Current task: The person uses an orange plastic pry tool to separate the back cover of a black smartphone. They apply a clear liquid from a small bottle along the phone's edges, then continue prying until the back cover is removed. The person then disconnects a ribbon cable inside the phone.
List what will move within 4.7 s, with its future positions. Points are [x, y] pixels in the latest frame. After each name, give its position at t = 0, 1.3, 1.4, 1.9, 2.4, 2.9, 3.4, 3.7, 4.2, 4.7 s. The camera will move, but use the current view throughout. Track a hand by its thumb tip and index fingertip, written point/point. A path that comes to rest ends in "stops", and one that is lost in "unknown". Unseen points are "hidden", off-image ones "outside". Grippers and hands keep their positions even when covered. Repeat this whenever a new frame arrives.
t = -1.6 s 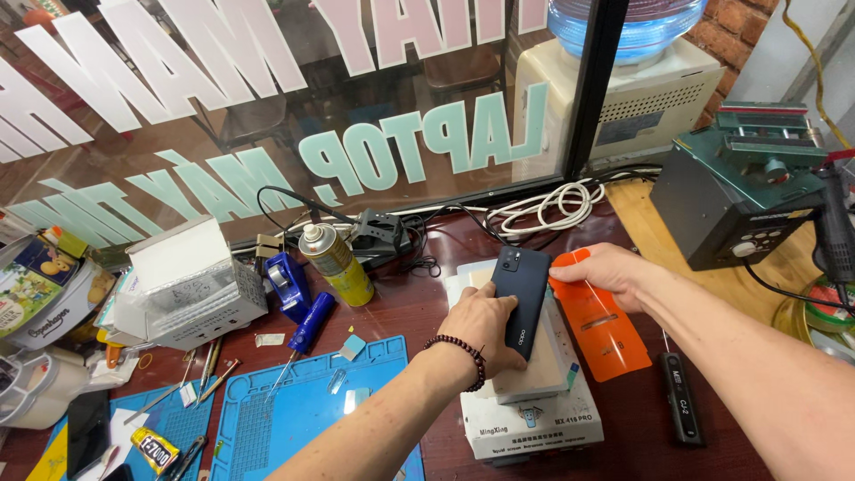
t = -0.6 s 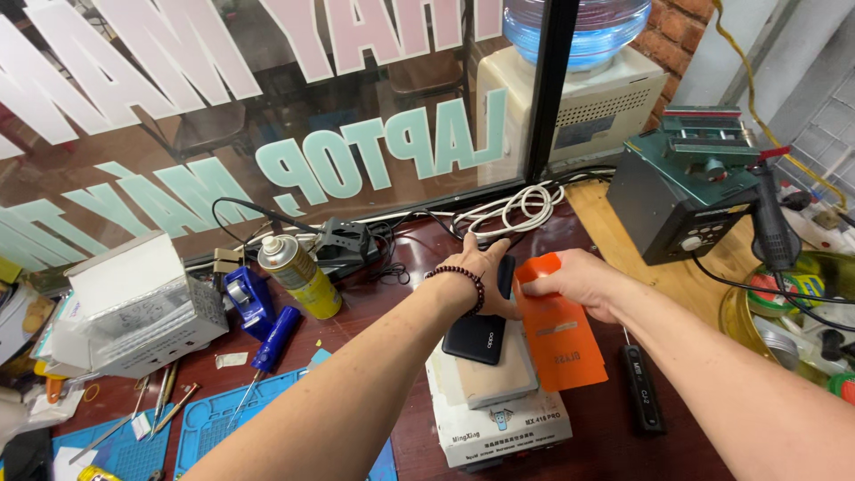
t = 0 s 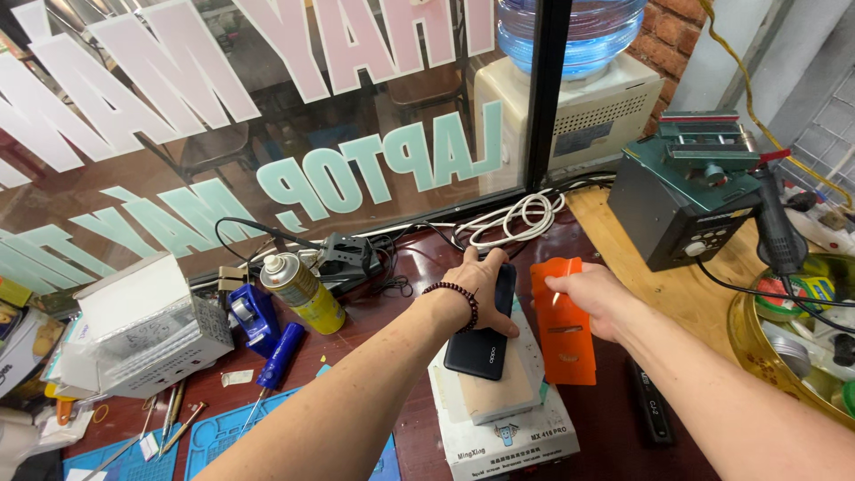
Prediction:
black smartphone: [485, 321] [483, 320] [483, 320] [483, 322] [484, 315] [485, 313] [485, 313] [483, 314] [485, 302] [480, 300]
dark phone back cover: [485, 321] [483, 320] [483, 320] [483, 322] [484, 315] [485, 313] [485, 313] [483, 314] [485, 302] [480, 300]
orange plastic pry sheet: [564, 322] [568, 332] [571, 335] [572, 345] [573, 334] [574, 343] [577, 359] [575, 364] [580, 334] [566, 325]
left hand: [513, 341]/[503, 259] [513, 342]/[500, 259] [513, 340]/[500, 257] [515, 348]/[493, 248] [496, 385]/[486, 323] [497, 383]/[487, 318] [496, 380]/[456, 317] [491, 377]/[456, 332] [491, 377]/[459, 329] [508, 356]/[483, 321]
right hand: [549, 279]/[538, 279] [515, 306]/[514, 304] [514, 315]/[514, 313] [512, 319]/[513, 319] [514, 308]/[518, 312] [514, 318]/[518, 321] [514, 333]/[518, 335] [517, 329]/[519, 336] [521, 306]/[523, 303] [506, 301]/[508, 300]

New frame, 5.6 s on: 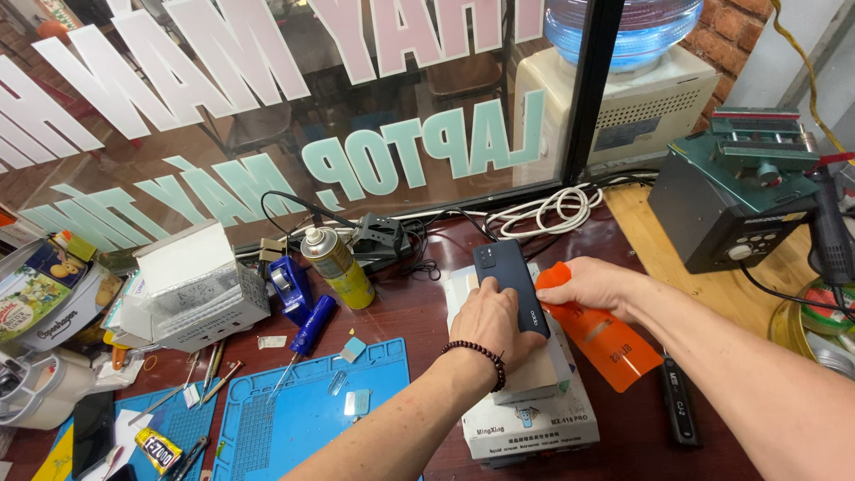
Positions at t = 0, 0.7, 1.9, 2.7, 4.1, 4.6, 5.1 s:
orange plastic pry sheet: [597, 327] [602, 339] [604, 355] [609, 335] [599, 348] [588, 347] [590, 338]
left hand: [543, 343]/[509, 311] [541, 346]/[507, 316] [526, 363]/[543, 290] [556, 307]/[553, 259] [521, 355]/[524, 293] [516, 362]/[527, 294] [518, 362]/[534, 288]
right hand: [532, 299]/[537, 303] [538, 311]/[542, 314] [551, 310]/[550, 316] [592, 248]/[558, 277] [580, 305]/[572, 297] [566, 310]/[553, 304] [569, 299]/[562, 278]

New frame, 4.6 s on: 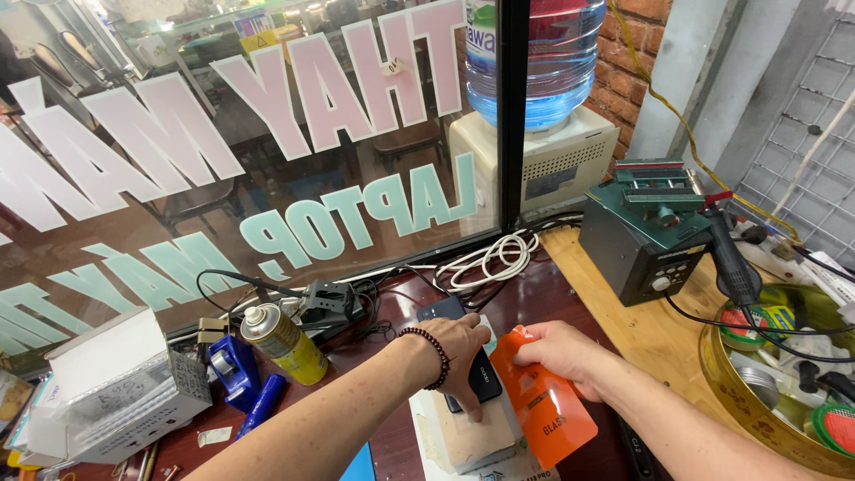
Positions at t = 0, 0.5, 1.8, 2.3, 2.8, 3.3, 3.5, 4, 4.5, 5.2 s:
orange plastic pry sheet: [542, 397] [544, 386] [545, 378] [547, 380] [552, 391] [544, 385] [545, 386] [552, 399] [542, 385] [548, 405]
right hand: [516, 360]/[503, 355] [518, 347]/[510, 326] [491, 362]/[489, 353] [492, 370]/[490, 365] [489, 377]/[493, 372] [489, 366]/[486, 359] [487, 368]/[487, 364] [491, 379]/[491, 374] [490, 364]/[491, 363] [493, 374]/[495, 373]

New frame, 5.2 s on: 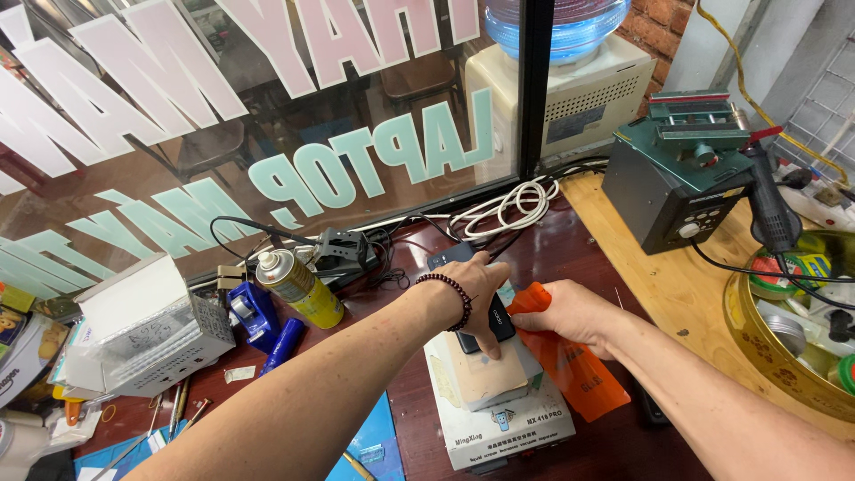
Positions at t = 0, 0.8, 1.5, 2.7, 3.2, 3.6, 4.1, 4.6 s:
black smartphone: [472, 297] [472, 296] [470, 297] [463, 294] [434, 270] [394, 299] [336, 349] [377, 328]
dark phone back cover: [472, 297] [472, 296] [470, 297] [463, 294] [434, 270] [394, 299] hidden hidden
orange plastic pry sheet: [568, 353] [566, 340] [568, 351] [582, 380] [587, 410] [573, 298] [400, 331] [404, 298]
left hand: [491, 365]/[499, 285] [490, 363]/[498, 283] [490, 364]/[494, 284] [460, 341]/[473, 276] [444, 264]/[436, 248] [357, 265]/[407, 270] [285, 321]/[338, 319] [348, 299]/[374, 290]
right hand: [512, 322]/[513, 321] [506, 318]/[512, 316] [516, 317]/[513, 318] [531, 342]/[525, 341] [535, 361]/[534, 359] [563, 249]/[553, 242] [394, 299]/[397, 287] [363, 330]/[363, 298]

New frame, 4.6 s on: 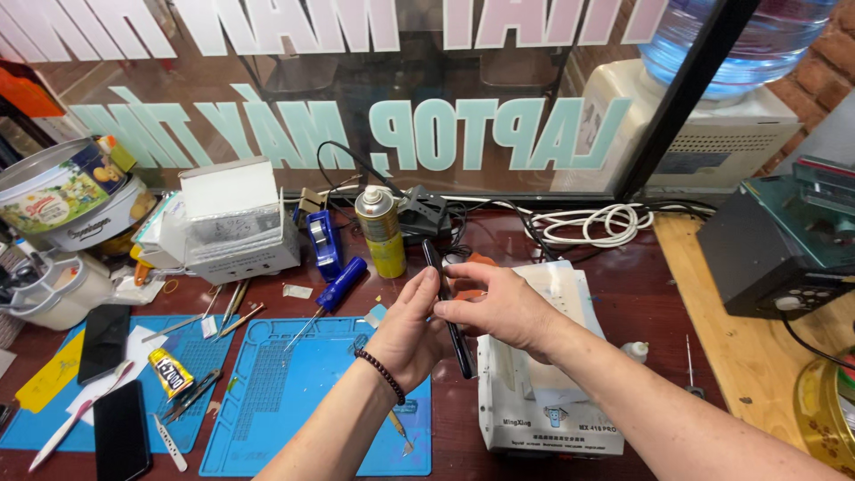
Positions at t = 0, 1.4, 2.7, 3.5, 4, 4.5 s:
black smartphone: [448, 310] [550, 324] [559, 332] [545, 324] [543, 328] [538, 333]
left hand: [430, 270]/[453, 269] [552, 301]/[540, 266] [559, 311]/[538, 270] [551, 302]/[539, 251] [547, 297]/[551, 273] [545, 305]/[543, 274]
right hand: [437, 307]/[438, 274] [551, 279]/[539, 249] [562, 278]/[544, 237] [546, 275]/[543, 254] [551, 273]/[537, 283] [555, 279]/[555, 297]

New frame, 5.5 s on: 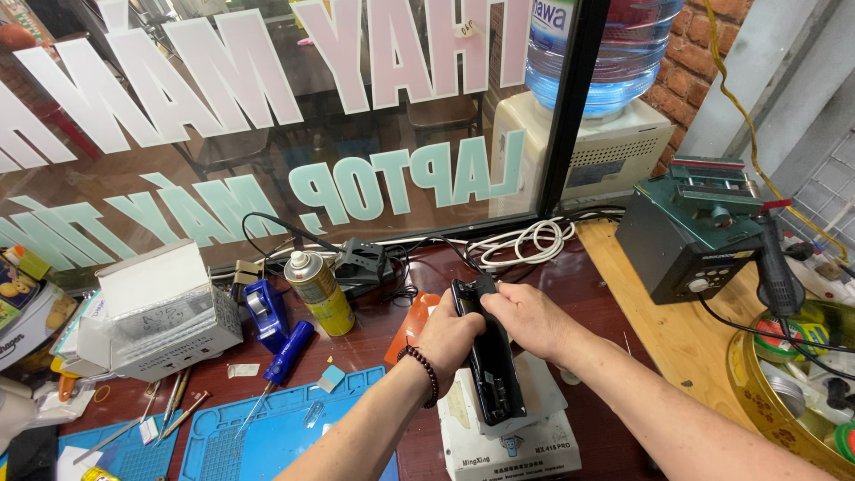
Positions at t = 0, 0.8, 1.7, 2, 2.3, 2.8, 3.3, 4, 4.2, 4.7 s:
dark phone back cover: [501, 347] [502, 348] [512, 358] [515, 359] [520, 355] [522, 348] [531, 339] [543, 335] [567, 324] [573, 321]
left hand: [480, 327]/[480, 300] [481, 328]/[482, 301] [492, 323]/[485, 291] [493, 327]/[489, 298] [491, 335]/[491, 299] [491, 331]/[491, 296] [483, 323]/[484, 296] [482, 314]/[492, 301] [476, 323]/[492, 315] [487, 320]/[485, 310]
right hand: [489, 299]/[489, 319] [493, 298]/[490, 323] [491, 310]/[470, 297] [495, 315]/[484, 314] [496, 318]/[484, 318] [500, 315]/[490, 312] [510, 300]/[496, 296] [526, 286]/[510, 293] [544, 281]/[530, 286] [598, 288]/[588, 289]

